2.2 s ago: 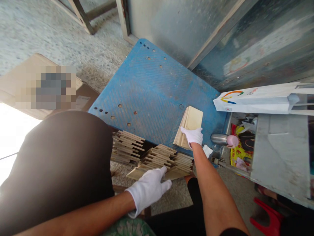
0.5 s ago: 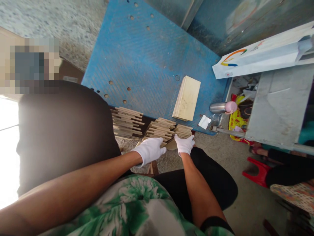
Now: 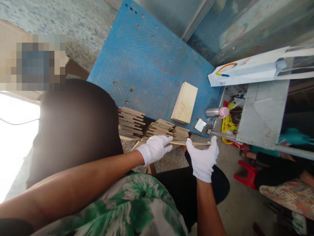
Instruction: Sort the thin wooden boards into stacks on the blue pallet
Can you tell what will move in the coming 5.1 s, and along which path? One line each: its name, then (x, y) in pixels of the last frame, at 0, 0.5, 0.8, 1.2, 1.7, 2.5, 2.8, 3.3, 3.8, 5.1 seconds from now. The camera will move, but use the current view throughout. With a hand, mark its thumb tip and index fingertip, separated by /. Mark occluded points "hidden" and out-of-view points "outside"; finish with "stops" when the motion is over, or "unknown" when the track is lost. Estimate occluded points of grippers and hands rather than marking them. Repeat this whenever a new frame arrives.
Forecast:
thin pale wooden board: (189, 143) (186, 144) (173, 131) (172, 127) (187, 111) (186, 101) stops
thin pale wooden board: hidden hidden hidden hidden hidden hidden hidden (180, 140) (180, 139) (186, 144)
left hand: (172, 147)/(172, 138) (170, 148)/(174, 141) (172, 141)/(174, 140) (172, 137)/(174, 136) (170, 137)/(168, 135) (169, 145)/(168, 141) (170, 145)/(168, 141) (167, 144)/(165, 141) (166, 144)/(163, 141) (171, 150)/(173, 144)
right hand: (189, 139)/(215, 137) (181, 148)/(214, 138) (164, 149)/(189, 137) (160, 143)/(181, 131) (176, 113)/(197, 109) (178, 102)/(196, 101) unknown

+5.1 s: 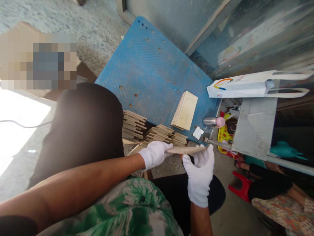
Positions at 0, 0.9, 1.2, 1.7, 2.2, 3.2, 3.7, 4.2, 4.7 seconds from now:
thin pale wooden board: (186, 150) (182, 121) (189, 109) stops
thin pale wooden board: hidden hidden hidden hidden hidden (181, 144) (192, 152) (181, 144) (172, 133)
left hand: (171, 155)/(173, 150) (173, 141)/(169, 139) (169, 148)/(166, 143) (169, 150)/(165, 143) (168, 150)/(165, 144) (166, 149)/(163, 143) (173, 153)/(174, 143) (170, 151)/(171, 150) (173, 142)/(174, 142)
right hand: (184, 156)/(209, 147) (172, 130)/(188, 125) (179, 114)/(192, 114) (181, 112)/(194, 114) unknown

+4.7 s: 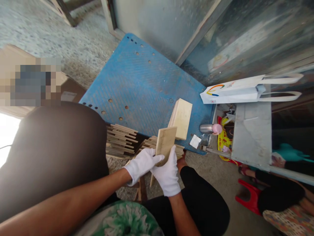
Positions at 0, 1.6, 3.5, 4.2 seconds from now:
thin pale wooden board: (165, 146) (183, 119) stops
thin pale wooden board: hidden hidden (183, 170) (167, 145)
left hand: (165, 157)/(167, 156) (164, 167)/(163, 161) (165, 175)/(168, 167) (168, 157)/(168, 157)
right hand: (152, 163)/(175, 147) (183, 141)/(188, 143) (178, 174)/(210, 165) (154, 161)/(177, 148)

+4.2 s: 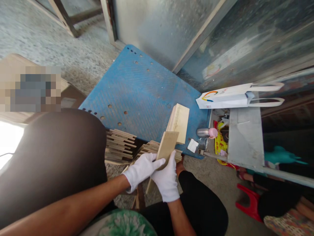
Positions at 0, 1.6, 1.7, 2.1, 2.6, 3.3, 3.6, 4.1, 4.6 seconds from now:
thin pale wooden board: (166, 149) (181, 123) stops
thin pale wooden board: hidden hidden hidden (175, 157) (180, 158) (189, 172) (182, 170) (171, 159) (169, 148)
left hand: (166, 161)/(167, 161) (161, 170)/(159, 166) (161, 170)/(159, 166) (158, 170)/(156, 167) (159, 170)/(158, 166) (166, 173)/(167, 160) (162, 177)/(164, 171) (158, 175)/(157, 178) (166, 170)/(166, 169)
right hand: (152, 166)/(175, 152) (175, 154)/(184, 157) (171, 156)/(185, 157) (167, 154)/(186, 156) (173, 155)/(188, 155) (187, 175)/(217, 167) (178, 169)/(205, 158) (156, 167)/(173, 159) (157, 157)/(173, 147)

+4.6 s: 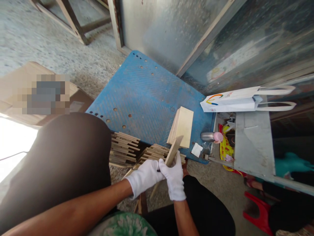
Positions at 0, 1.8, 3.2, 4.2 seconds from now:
thin pale wooden board: (173, 152) (185, 126) stops
thin speckled wooden board: hidden hidden (190, 172) (172, 159)
right hand: (160, 161)/(177, 151) (174, 159)/(187, 160) (189, 172)/(215, 171) (156, 182)/(181, 164)

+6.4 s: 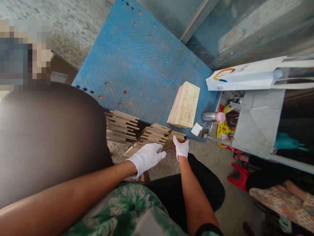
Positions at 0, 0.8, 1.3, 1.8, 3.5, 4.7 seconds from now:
thin speckled wooden board: hidden (177, 138) (188, 145) (187, 162) (190, 107) (189, 106)
left hand: (165, 154)/(163, 153) (160, 156)/(157, 156) (165, 154)/(164, 151) (168, 161)/(171, 152) (168, 152)/(166, 151) (163, 157)/(161, 154)
right hand: (174, 136)/(185, 138) (170, 134)/(186, 136) (188, 140)/(207, 142) (187, 165)/(217, 157) (180, 110)/(196, 110) unknown

